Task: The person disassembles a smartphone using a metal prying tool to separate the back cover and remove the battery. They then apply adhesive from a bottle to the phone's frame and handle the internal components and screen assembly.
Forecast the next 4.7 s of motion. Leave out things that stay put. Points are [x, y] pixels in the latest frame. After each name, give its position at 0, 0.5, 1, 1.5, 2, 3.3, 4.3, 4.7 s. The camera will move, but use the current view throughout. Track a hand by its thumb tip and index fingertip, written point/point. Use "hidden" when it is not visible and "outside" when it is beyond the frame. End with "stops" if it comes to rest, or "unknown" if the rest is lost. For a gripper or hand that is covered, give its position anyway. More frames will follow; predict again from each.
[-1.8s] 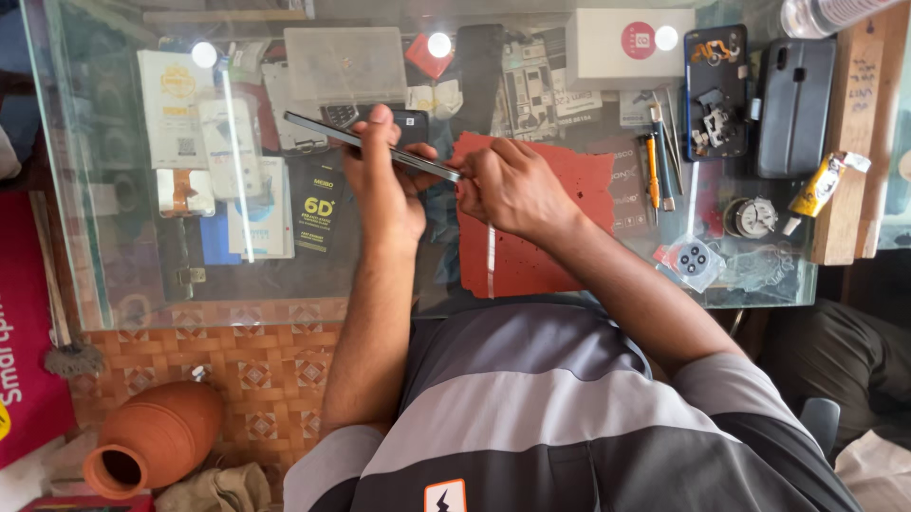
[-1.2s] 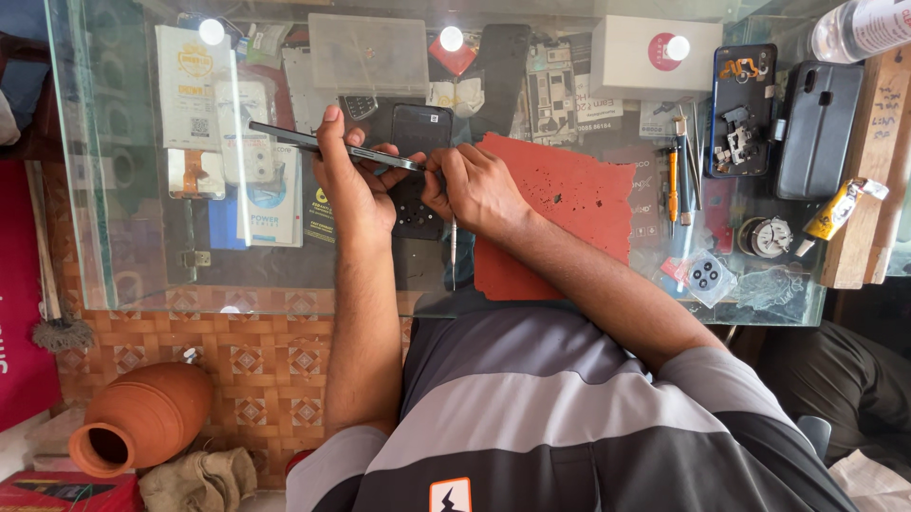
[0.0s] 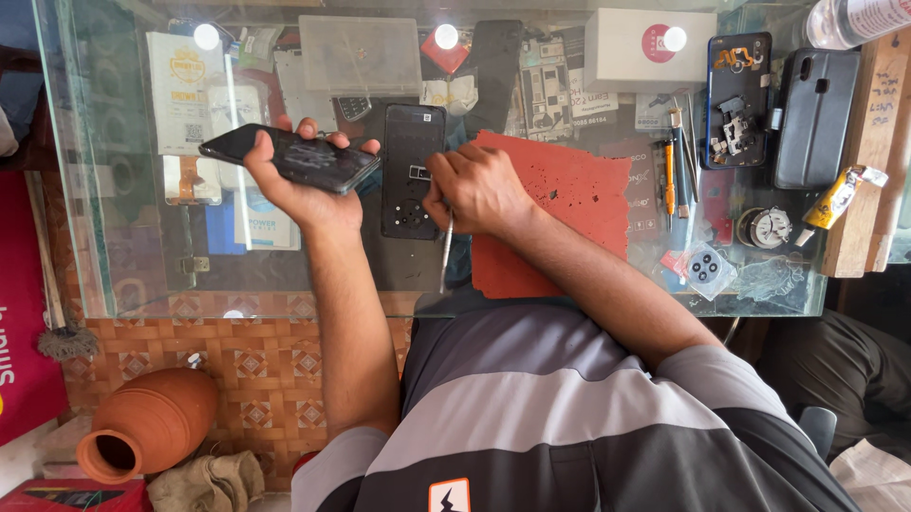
smartphone with yellow-edged battery: [290, 158] [499, 163] [546, 189] [571, 192] [550, 183] [519, 167] stops
metal prying tool: [447, 249] [634, 253] [740, 288] [804, 297] [754, 291] [692, 226] [672, 250] [674, 262]
left hand: [256, 137]/[286, 123] [506, 172]/[519, 101] [529, 152]/[512, 125] [555, 185]/[551, 140] [553, 180]/[532, 150] [542, 170]/[469, 112] stops
right hand: [439, 182]/[443, 176] [556, 210]/[557, 206] [703, 240]/[692, 210] [672, 238]/[694, 242] [641, 221]/[666, 230] [627, 217]/[636, 210] [622, 220]/[635, 223] [619, 219]/[634, 225]

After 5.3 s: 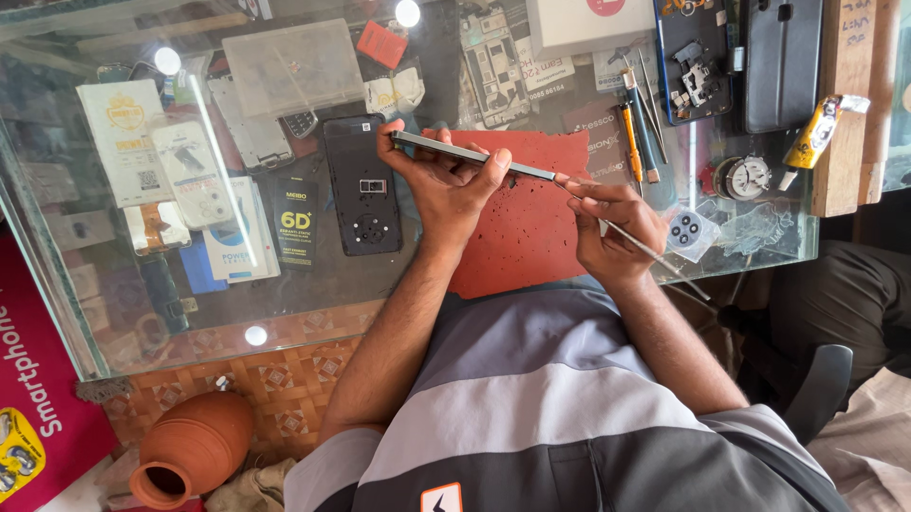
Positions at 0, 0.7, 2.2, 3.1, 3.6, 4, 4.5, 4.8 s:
smartphone with yellow-edged battery: [474, 156] [476, 154] [480, 159] [500, 190] [519, 203] [525, 204] stops
metal prying tool: [636, 243] [634, 185] [588, 253] [636, 243] [708, 319] [704, 257] stops
left hand: [497, 155]/[409, 118] [501, 160]/[409, 122] [544, 180]/[460, 134] [542, 197]/[484, 176] [552, 207]/[503, 186] [555, 208]/[508, 185] [557, 209]/[509, 190] [561, 212]/[510, 193]
right hand: [574, 195]/[592, 208] [569, 172]/[585, 172] [516, 198]/[554, 213] [562, 206]/[587, 215] [606, 239]/[625, 257] [602, 222]/[631, 224] [601, 223]/[630, 226] [605, 219]/[621, 227]

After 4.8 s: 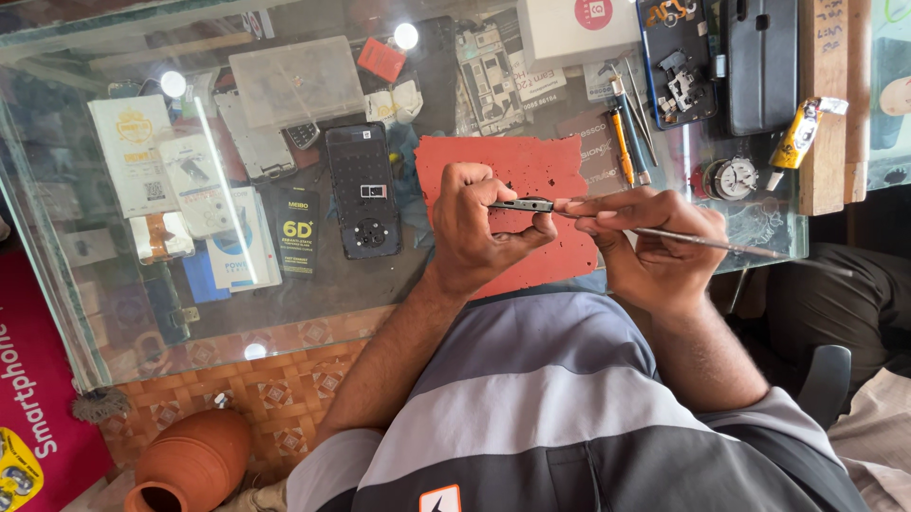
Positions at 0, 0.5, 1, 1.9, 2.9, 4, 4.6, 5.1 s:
smartphone with yellow-edged battery: [520, 205] [519, 198] [520, 201] [526, 199] [496, 176] [482, 177] [484, 177] [493, 173]
metal prying tool: [686, 239] [599, 325] [667, 258] [574, 332] [673, 185] [652, 238] [639, 198] [651, 229]
left hand: [552, 208]/[501, 189] [553, 203]/[501, 183] [565, 218]/[508, 184] [561, 207]/[524, 172] [457, 186]/[437, 173] [460, 172]/[432, 170] [465, 169]/[436, 162] [524, 186]/[423, 124]
right hand: [593, 210]/[607, 216] [551, 226]/[568, 245] [555, 207]/[575, 219] [535, 239]/[553, 249] [603, 173]/[625, 176] [581, 190]/[589, 203] [575, 183]/[592, 184] [576, 201]/[595, 205]

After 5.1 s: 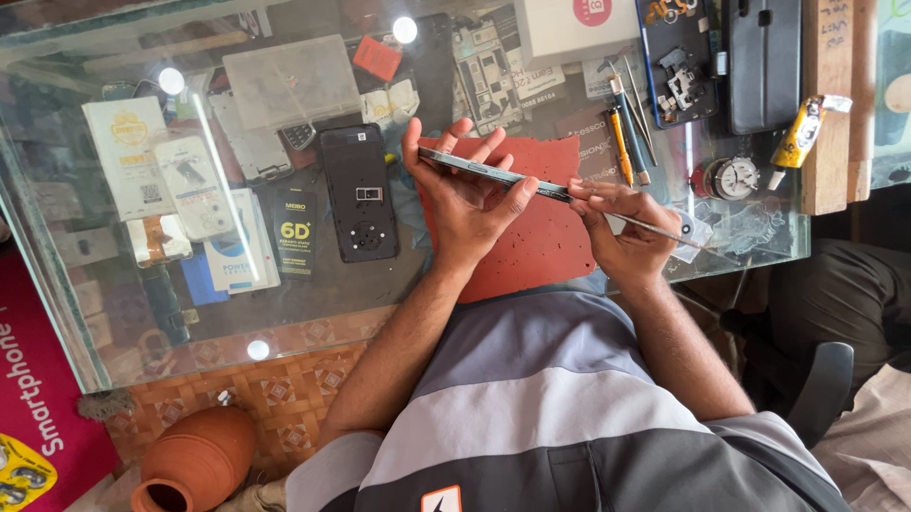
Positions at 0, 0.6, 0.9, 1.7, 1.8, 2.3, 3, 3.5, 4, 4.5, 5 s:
smartphone with yellow-edged battery: [494, 174] [492, 172] [491, 166] [491, 171] [491, 176] [510, 195] [528, 190] [522, 188] [439, 202] [447, 198] [456, 198]
metal prying tool: [655, 230] [649, 261] [599, 268] [560, 291] [598, 241] [695, 261] [692, 310] [708, 246] [589, 205] [529, 230] [502, 232]
black phone inner frame: hidden hidden hidden hidden hidden hidden hidden hidden [438, 187] [448, 181] [462, 179]
left hand: [526, 187]/[423, 124] [546, 194]/[457, 128] [566, 207]/[472, 135] [538, 184]/[471, 145] [555, 202]/[472, 151] [558, 207]/[484, 147] [570, 201]/[504, 177] [567, 206]/[501, 164] [401, 213]/[391, 109] [366, 186]/[411, 114] [424, 174]/[416, 134]
right hand: [578, 201]/[598, 206] [564, 212]/[594, 223] [523, 211]/[559, 223] [519, 209]/[534, 223] [533, 200]/[558, 206] [599, 221]/[637, 213] [592, 211]/[625, 243] [597, 218]/[639, 215] [563, 211]/[567, 194] [492, 255]/[508, 186] [512, 248]/[502, 232]

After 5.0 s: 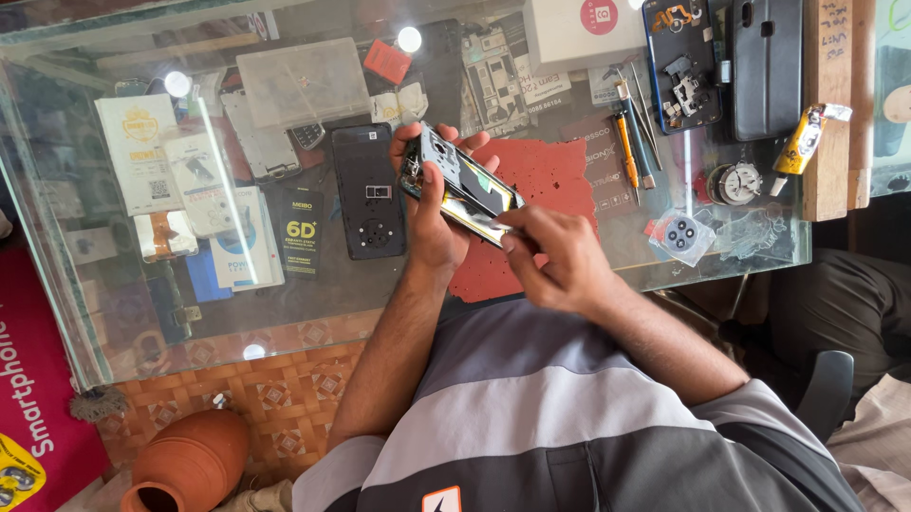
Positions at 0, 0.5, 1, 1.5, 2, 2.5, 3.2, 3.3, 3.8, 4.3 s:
smartphone with yellow-edged battery: [458, 192] [464, 196] [465, 195] [468, 193] [469, 194] [465, 191] [468, 193] [470, 196] [298, 236] [356, 233]
metal prying tool: [504, 226] [560, 267] [540, 284] [504, 288] [500, 292] [529, 273] [545, 180] [561, 165] [464, 185] [425, 216]
black phone inner frame: [464, 174] [470, 180] [471, 181] [476, 182] [477, 184] [473, 179] [505, 139] [525, 126] [430, 169] [356, 164]
left hand: [428, 167]/[419, 129] [431, 176]/[425, 137] [427, 175]/[427, 137] [429, 175]/[428, 139] [431, 175]/[427, 138] [430, 173]/[426, 133] [391, 155]/[431, 115] [392, 154]/[432, 118] [182, 226]/[213, 177] [231, 206]/[285, 167]
right hand: [514, 242]/[504, 226] [527, 247]/[530, 240] [507, 249]/[504, 248] [489, 266]/[489, 257] [485, 265]/[483, 258] [534, 281]/[542, 278] [559, 180]/[562, 171] [575, 171]/[577, 161] [470, 198]/[473, 200] [418, 226]/[436, 227]

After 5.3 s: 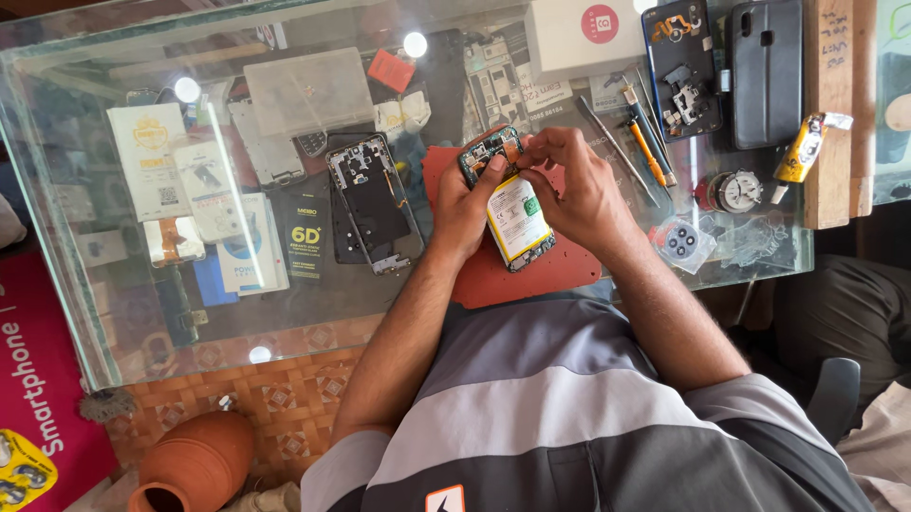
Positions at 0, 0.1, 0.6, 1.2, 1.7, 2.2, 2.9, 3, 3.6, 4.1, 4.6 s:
left hand: [500, 159]/[505, 129] [502, 161]/[505, 131] [458, 150]/[499, 125] [505, 164]/[503, 125] [501, 161]/[495, 122] [498, 162]/[492, 126] [502, 162]/[482, 131] [502, 163]/[479, 133] [496, 167]/[475, 140] stops
right hand: [526, 172]/[542, 138] [526, 173]/[540, 132] [534, 175]/[546, 143] [538, 171]/[545, 148] [533, 216]/[550, 200] [530, 214]/[549, 203] [526, 210]/[540, 203] [526, 209]/[541, 203] [540, 193]/[555, 191] [526, 200]/[542, 195] [530, 187]/[547, 187]

